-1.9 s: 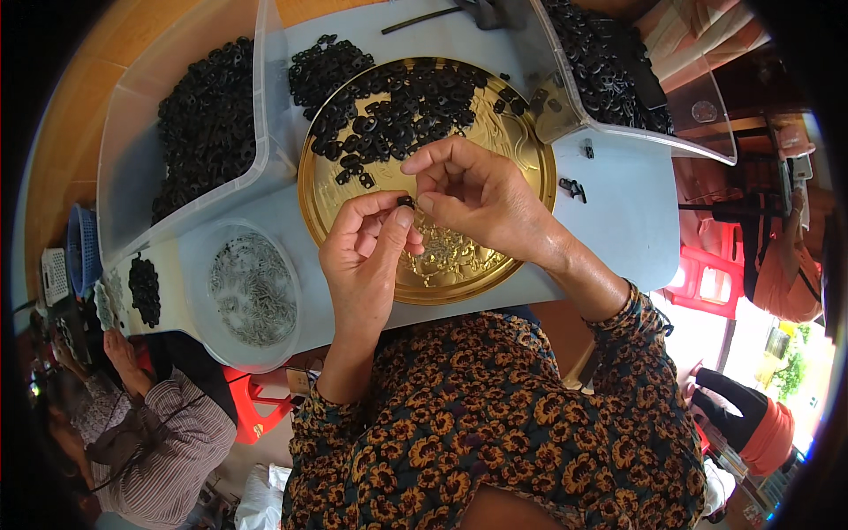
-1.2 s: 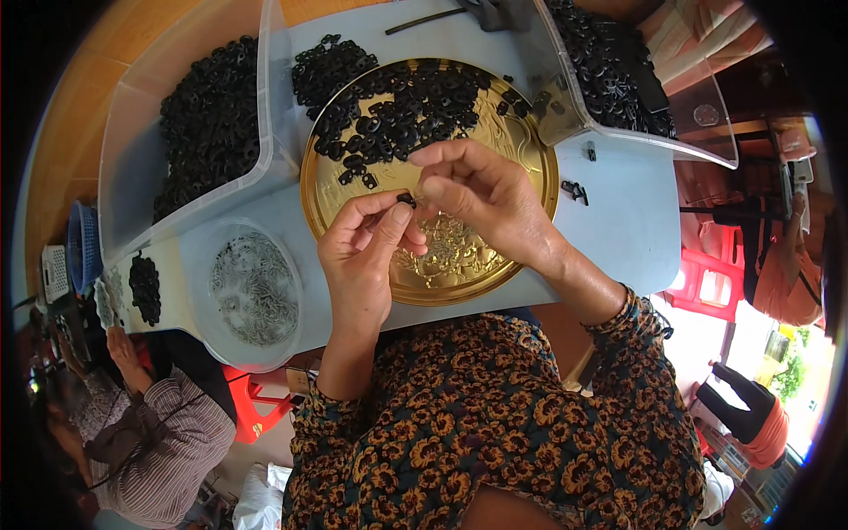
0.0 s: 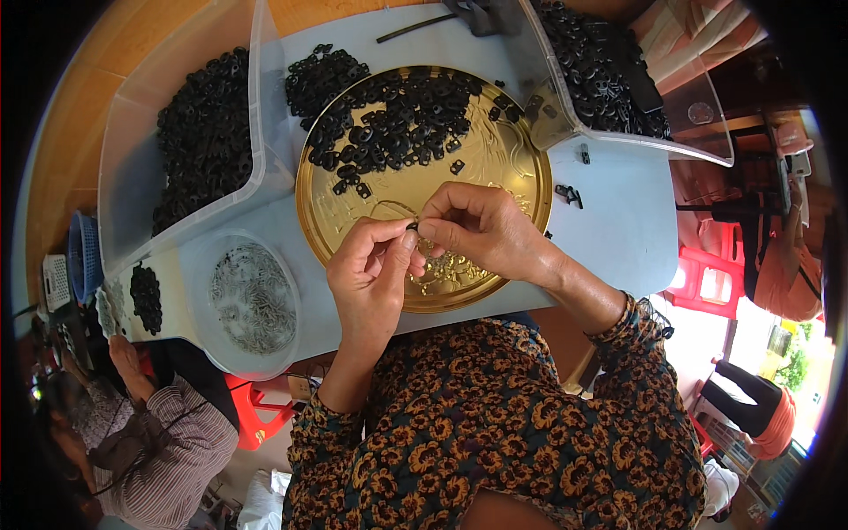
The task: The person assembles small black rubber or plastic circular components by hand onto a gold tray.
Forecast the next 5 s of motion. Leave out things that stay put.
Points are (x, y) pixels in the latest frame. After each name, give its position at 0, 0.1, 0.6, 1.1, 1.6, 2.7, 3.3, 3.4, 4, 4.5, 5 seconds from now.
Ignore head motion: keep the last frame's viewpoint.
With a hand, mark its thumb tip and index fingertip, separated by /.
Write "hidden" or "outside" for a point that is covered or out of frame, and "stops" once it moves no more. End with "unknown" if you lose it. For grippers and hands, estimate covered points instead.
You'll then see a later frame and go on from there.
small black plastic buckle base: (412, 227) (413, 224) (393, 217) (393, 221) (388, 208) (396, 208) (401, 206) (404, 206) (401, 207) (402, 248) (398, 254)
black oval plastic ring: hidden hidden hidden hidden (420, 155) (412, 193) (410, 194) (413, 191) (404, 199) (404, 238) (400, 251)
left hand: (410, 235)/(410, 223) (412, 233)/(412, 222) (392, 226)/(391, 214) (391, 227)/(389, 218) (386, 214)/(388, 200) (390, 217)/(388, 204) (395, 214)/(393, 204) (396, 215)/(393, 204) (398, 218)/(397, 206) (428, 259)/(413, 210) (427, 265)/(406, 230)
right hand: (428, 227)/(428, 227) (430, 226)/(429, 226) (451, 147)/(447, 135) (430, 160)/(435, 149) (433, 165)/(424, 151) (431, 198)/(416, 177) (428, 201)/(419, 178) (430, 199)/(421, 176) (423, 206)/(414, 190) (423, 232)/(405, 167) (420, 245)/(393, 180)

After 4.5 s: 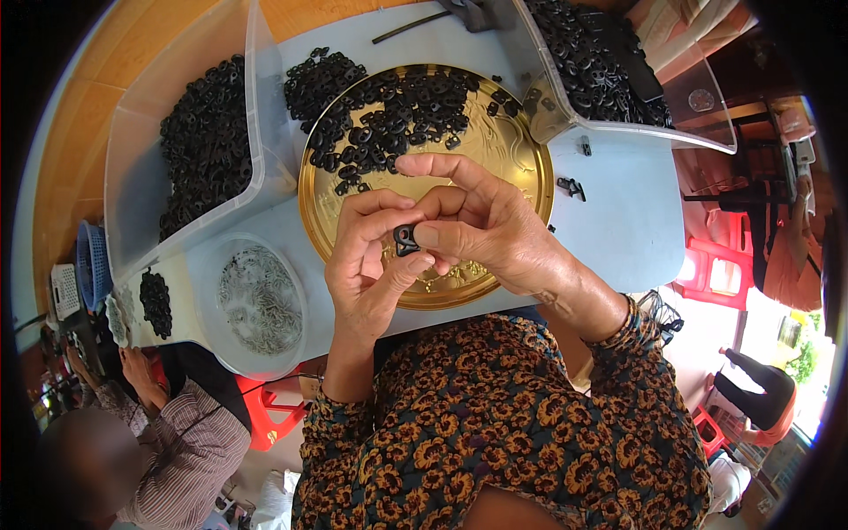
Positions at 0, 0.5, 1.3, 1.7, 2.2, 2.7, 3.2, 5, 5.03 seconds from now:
small black plastic buckle base: (432, 163) (432, 163) (432, 163) (432, 163) (429, 195) (426, 223) (403, 252) (419, 225) (419, 225)
left hand: (431, 256)/(413, 208) (429, 262)/(407, 228) (407, 253)/(395, 225) (396, 245)/(395, 224) (400, 241)/(402, 224) (423, 232)/(420, 214) (398, 259)/(395, 244) (413, 233)/(416, 212) (413, 234)/(416, 212)
right hand: (424, 229)/(405, 166) (421, 242)/(393, 179) (617, 85)/(623, 54) (504, 146)/(501, 131) (443, 167)/(444, 156) (435, 215)/(429, 228) (480, 252)/(482, 244) (444, 231)/(434, 209) (445, 230)/(435, 208)

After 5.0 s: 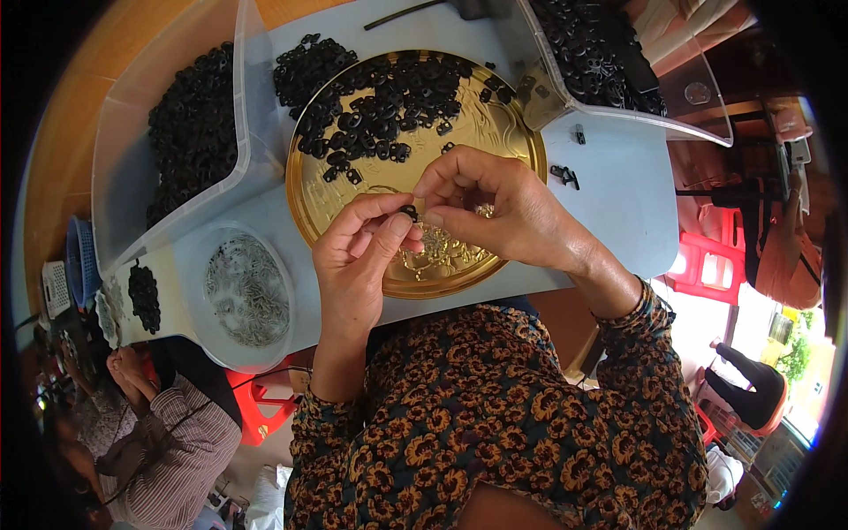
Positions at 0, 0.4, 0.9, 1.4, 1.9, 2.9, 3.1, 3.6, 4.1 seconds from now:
small black plastic buckle base: (408, 212) (411, 212) (401, 197) (410, 215) (376, 210) (352, 209) (343, 209) (347, 199) (369, 202)
black oval plastic ring: hidden hidden hidden hidden hidden (366, 190) (364, 193) (370, 192) (392, 169)
left hand: (402, 220)/(406, 199) (406, 218)/(409, 198) (394, 205)/(395, 187) (405, 222)/(403, 205) (374, 219)/(372, 204) (349, 217)/(346, 203) (341, 217)/(335, 203) (341, 208)/(336, 193) (361, 209)/(360, 191)
right hand: (435, 216)/(425, 194) (433, 213)/(421, 188) (429, 194)/(420, 169) (429, 214)/(417, 195) (410, 172)/(407, 165) (391, 194)/(385, 178) (381, 199)/(382, 178) (384, 197)/(390, 181) (405, 177)/(391, 157)

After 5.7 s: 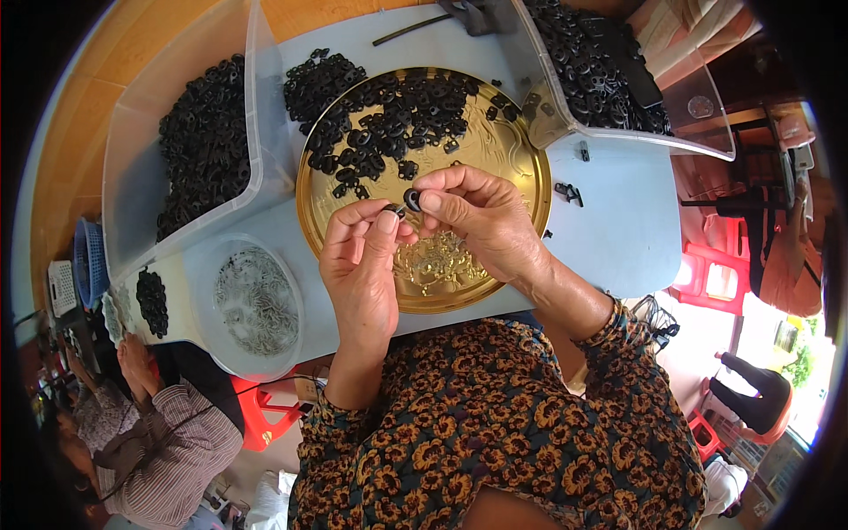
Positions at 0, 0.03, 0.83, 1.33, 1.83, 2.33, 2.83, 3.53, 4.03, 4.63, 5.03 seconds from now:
small black plastic buckle base: (394, 211) (393, 210) (397, 210) (400, 206) (408, 238) (403, 236) hidden hidden hidden hidden hidden
black oval plastic ring: (413, 200) (413, 199) (403, 201) (404, 199) (408, 234) (405, 234) hidden hidden hidden hidden hidden
left hand: (387, 219)/(384, 201) (387, 219)/(385, 200) (390, 215)/(388, 204) (394, 216)/(390, 203) (413, 246)/(423, 213) (412, 246)/(418, 216) (384, 241)/(380, 213) (379, 239)/(383, 217) (379, 238)/(383, 219) (380, 238)/(387, 218) (379, 229)/(383, 210)
right hand: (434, 197)/(419, 184) (433, 198)/(419, 184) (420, 208)/(411, 188) (419, 205)/(410, 190) (427, 227)/(399, 178) (427, 231)/(405, 183) (614, 97)/(625, 70) (427, 179)/(425, 169) (400, 169)/(400, 156) (391, 174)/(394, 164) (405, 173)/(395, 159)

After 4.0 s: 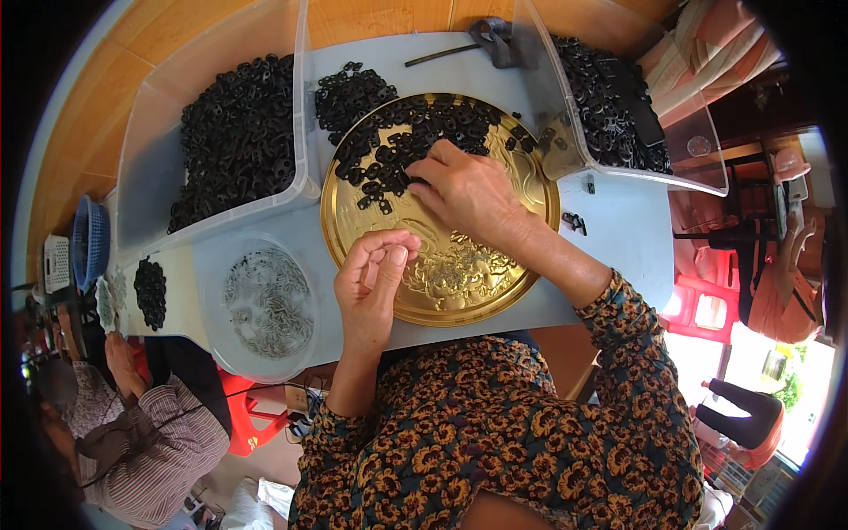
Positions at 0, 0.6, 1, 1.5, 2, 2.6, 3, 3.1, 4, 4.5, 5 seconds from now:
small black plastic buckle base: hidden hidden (419, 185) (421, 190) (438, 210) (433, 229) (440, 259) (442, 266) (457, 332) (421, 304) (422, 262)
left hand: (402, 250)/(406, 232) (402, 251)/(409, 233) (401, 242)/(406, 225) (391, 226)/(385, 202) (388, 232)/(385, 211) (424, 240)/(422, 219) (428, 258)/(427, 244) (424, 271)/(419, 255) (447, 332)/(457, 321) (418, 310)/(422, 293) (420, 268)/(425, 254)
right hand: (422, 188)/(423, 175) (413, 192)/(416, 182) (425, 192)/(418, 178) (433, 196)/(430, 181) (450, 213)/(450, 202) (448, 232)/(441, 223) (454, 270)/(448, 253) (452, 293)/(447, 269) (491, 297)/(490, 283) (505, 245)/(507, 239) (493, 212)/(492, 198)

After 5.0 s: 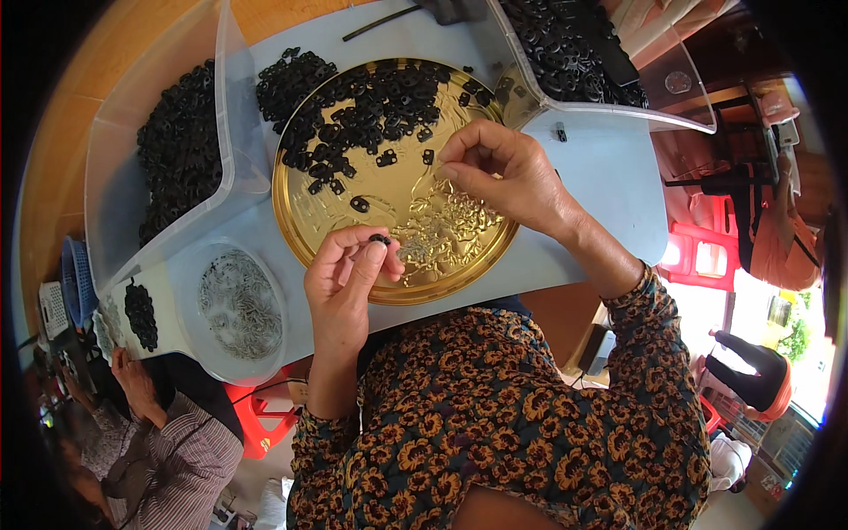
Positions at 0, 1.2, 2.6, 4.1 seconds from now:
small black plastic buckle base: (379, 240) hidden hidden (370, 184)
tiny metal spring pin: (436, 174) (395, 178) (390, 177) (390, 158)
left hand: (377, 246)/(382, 231) (388, 188)/(388, 181) (387, 189)/(384, 177) (363, 184)/(366, 167)
right hand: (451, 175)/(449, 160) (404, 187)/(390, 152) (402, 176)/(392, 159) (403, 168)/(392, 145)

